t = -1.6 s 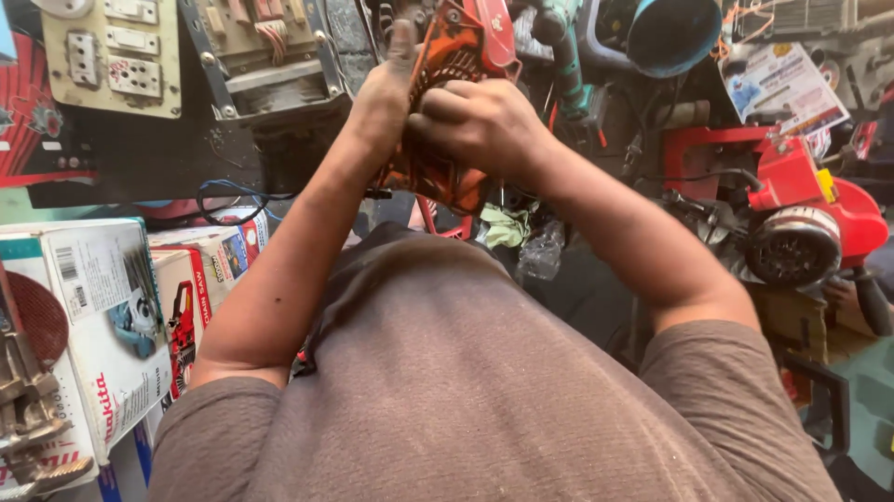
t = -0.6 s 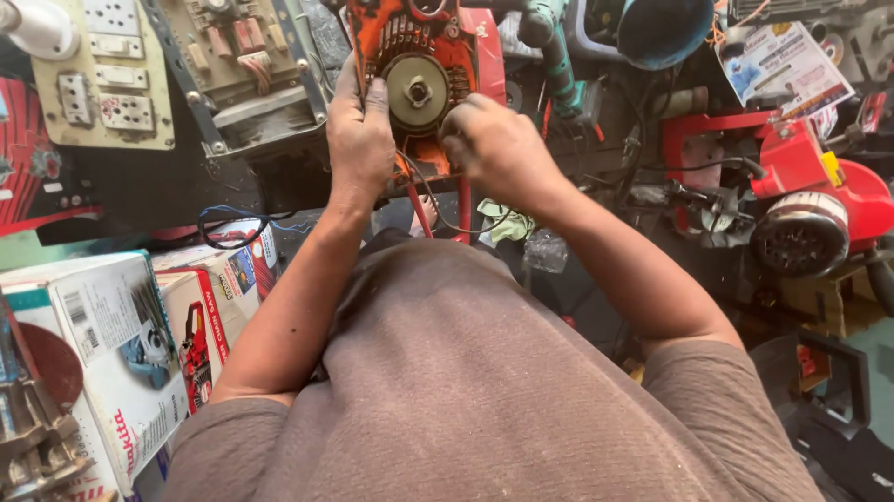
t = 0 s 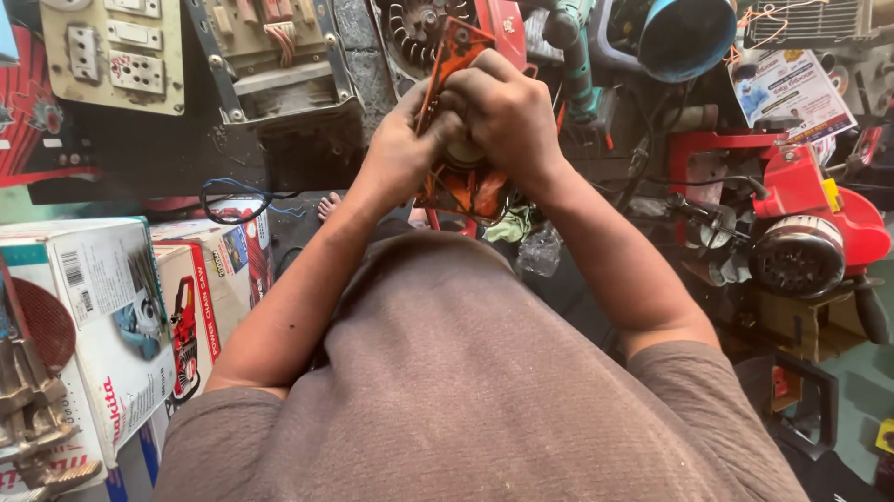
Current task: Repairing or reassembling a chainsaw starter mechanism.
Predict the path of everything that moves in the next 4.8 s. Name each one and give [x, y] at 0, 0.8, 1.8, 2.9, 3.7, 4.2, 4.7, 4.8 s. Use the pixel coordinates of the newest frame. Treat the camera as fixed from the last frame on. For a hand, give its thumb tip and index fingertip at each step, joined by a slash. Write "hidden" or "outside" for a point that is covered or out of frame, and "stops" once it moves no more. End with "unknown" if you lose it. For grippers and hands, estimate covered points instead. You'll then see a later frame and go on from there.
orange chainsaw starter housing with pulley and cord: [464, 123] [457, 140] [449, 138] [450, 85] [474, 117] [464, 160] stops
left hand: [450, 111]/[452, 78] [442, 137]/[437, 101] [425, 132]/[425, 105] [435, 124]/[396, 64] [453, 111]/[459, 78] [445, 168]/[454, 114] [433, 163]/[437, 129] [434, 162]/[434, 127]
right hand: [444, 101]/[447, 92] [481, 164]/[491, 142] [491, 164]/[486, 157] [464, 135]/[459, 124] [446, 149]/[447, 145] [484, 144]/[484, 134] [474, 207]/[477, 206] [463, 217]/[465, 209]

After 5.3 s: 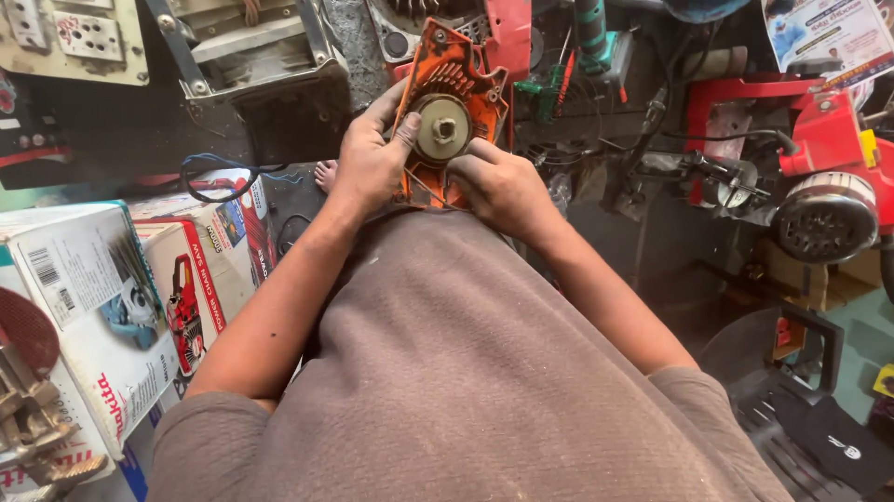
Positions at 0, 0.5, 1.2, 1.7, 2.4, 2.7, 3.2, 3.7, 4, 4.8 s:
orange chainsaw starter housing with pulley and cord: [447, 119] [434, 99] [432, 102] [435, 100] [437, 80] [439, 77] [431, 65] [418, 64] stops
left hand: [417, 113]/[417, 74] [400, 99]/[398, 58] [402, 105]/[397, 50] [410, 106]/[398, 54] [394, 87]/[392, 41] [397, 88]/[392, 43] [408, 95]/[388, 33] [386, 81]/[383, 56] [387, 88]/[377, 55] [404, 70]/[400, 61]
right hand: [453, 179]/[452, 167] [457, 160]/[455, 148] [455, 154]/[456, 142] [438, 141]/[450, 71] [448, 116]/[458, 60] [449, 114]/[459, 58] [448, 104]/[459, 52] [445, 95]/[459, 42] [439, 103]/[453, 57] [449, 107]/[452, 49]

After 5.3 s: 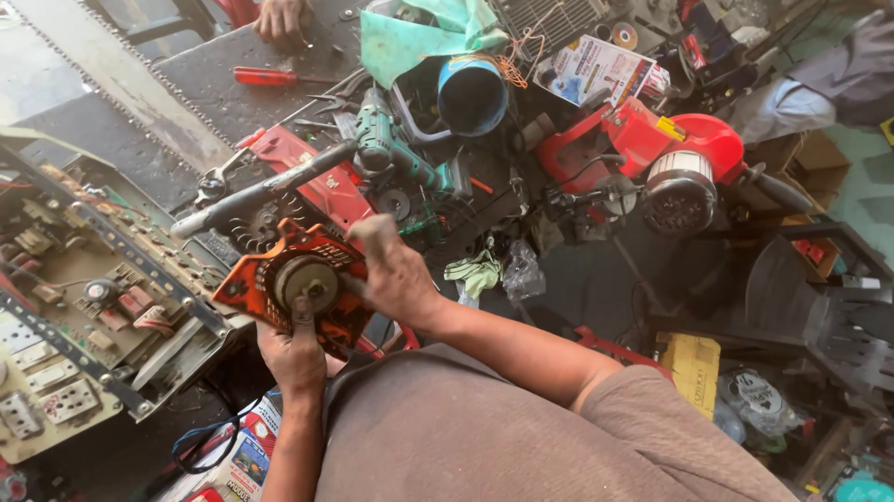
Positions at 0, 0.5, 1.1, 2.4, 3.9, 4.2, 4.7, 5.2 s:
orange chainsaw starter housing with pulley and cord: [300, 286] [307, 271] [323, 290] [297, 244] [280, 256] stops
long red screwdriver: [384, 219] [384, 219] [384, 219] [384, 219] [384, 219] [361, 192] [367, 186] [386, 193]
left hand: [304, 299]/[293, 282] [314, 291]/[307, 275] [318, 301]/[302, 282] [286, 252]/[280, 240] [270, 260]/[268, 252] stops
right hand: [339, 277]/[348, 237] [340, 265]/[341, 256] [340, 299]/[320, 262] [402, 174]/[398, 169] [378, 225]/[383, 218] [387, 217]/[394, 211] [401, 219]/[404, 206] [422, 228]/[423, 217]

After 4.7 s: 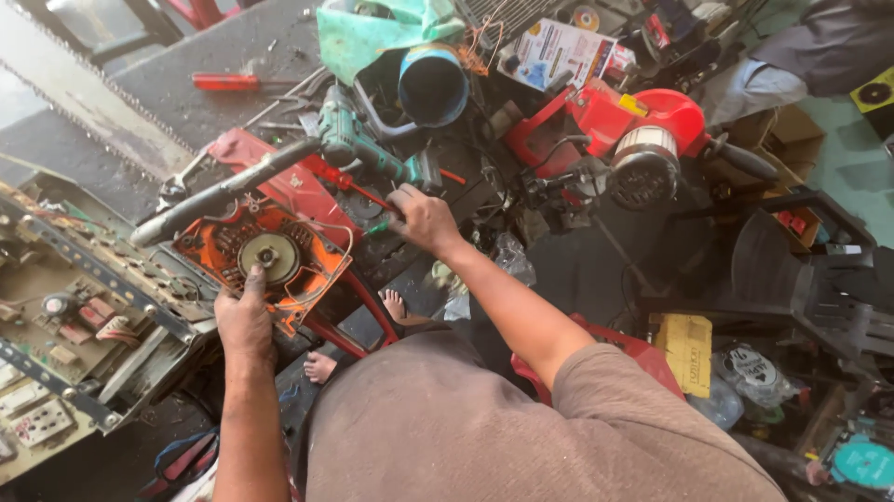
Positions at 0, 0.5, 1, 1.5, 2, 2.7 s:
long red screwdriver: [346, 184] [367, 189] hidden [295, 164] [272, 182] [277, 144]
right hand: [392, 216]/[393, 203] [413, 223]/[413, 213] [427, 199]/[402, 177] [306, 187]/[284, 101] [238, 205]/[224, 131] [266, 134]/[215, 78]

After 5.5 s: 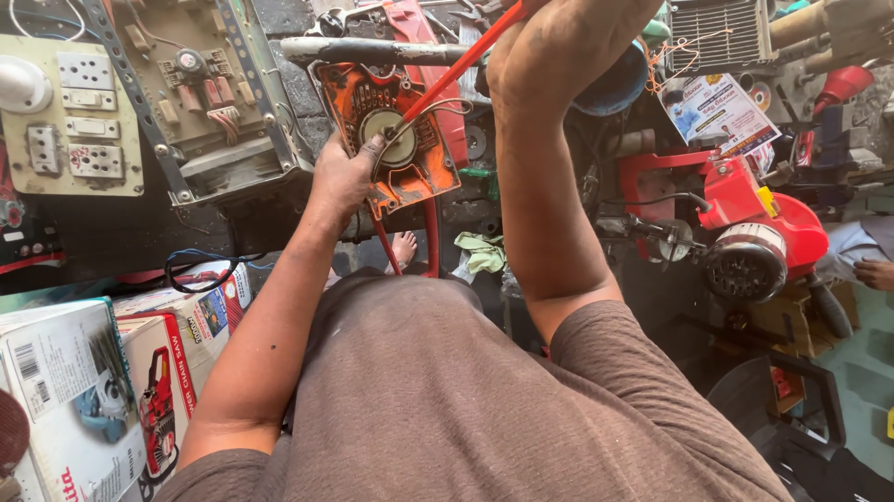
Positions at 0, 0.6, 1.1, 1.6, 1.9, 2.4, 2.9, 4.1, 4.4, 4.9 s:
orange chainsaw starter housing with pulley and cord: [387, 137] [385, 138] [384, 135] [377, 131] [373, 136] [363, 134] [364, 131] [362, 139] [365, 142] [359, 133]
long red screwdriver: hidden hidden [520, 38] [648, 11] outside outside outside [766, 13] [735, 72] [607, 30]
left hand: [379, 136]/[376, 129] [377, 135]/[376, 126] [372, 129]/[371, 121] [367, 131]/[366, 123] [361, 132]/[361, 124] [357, 132]/[358, 124] [354, 131]/[356, 123] [351, 133]/[352, 128] [354, 138]/[355, 130] [353, 131]/[356, 126]

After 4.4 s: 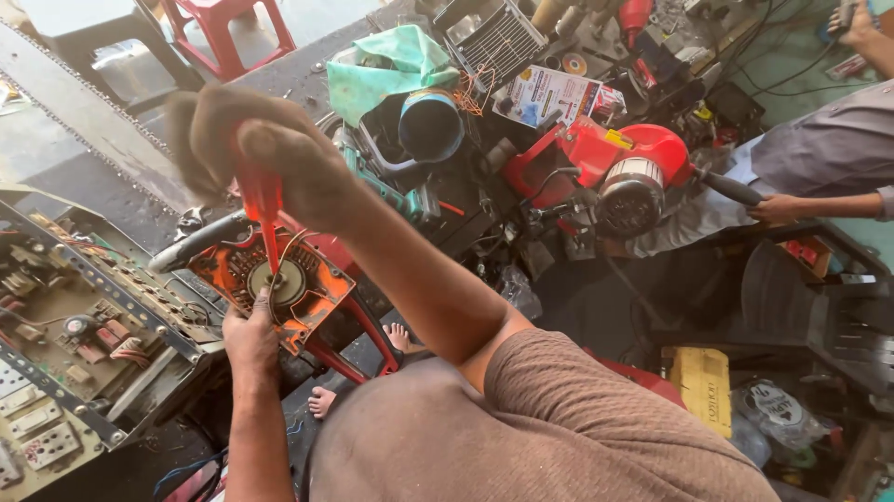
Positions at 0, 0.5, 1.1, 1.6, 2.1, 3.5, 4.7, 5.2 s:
long red screwdriver: [261, 202] [252, 187] [373, 190] [348, 220] [386, 228] stops
right hand: [232, 114]/[175, 129] [194, 105]/[146, 97] [348, 120]/[348, 141] [352, 228]/[357, 208] [347, 219]/[335, 201] [265, 282]/[278, 256] [311, 271]/[296, 265] [328, 313]/[326, 309]

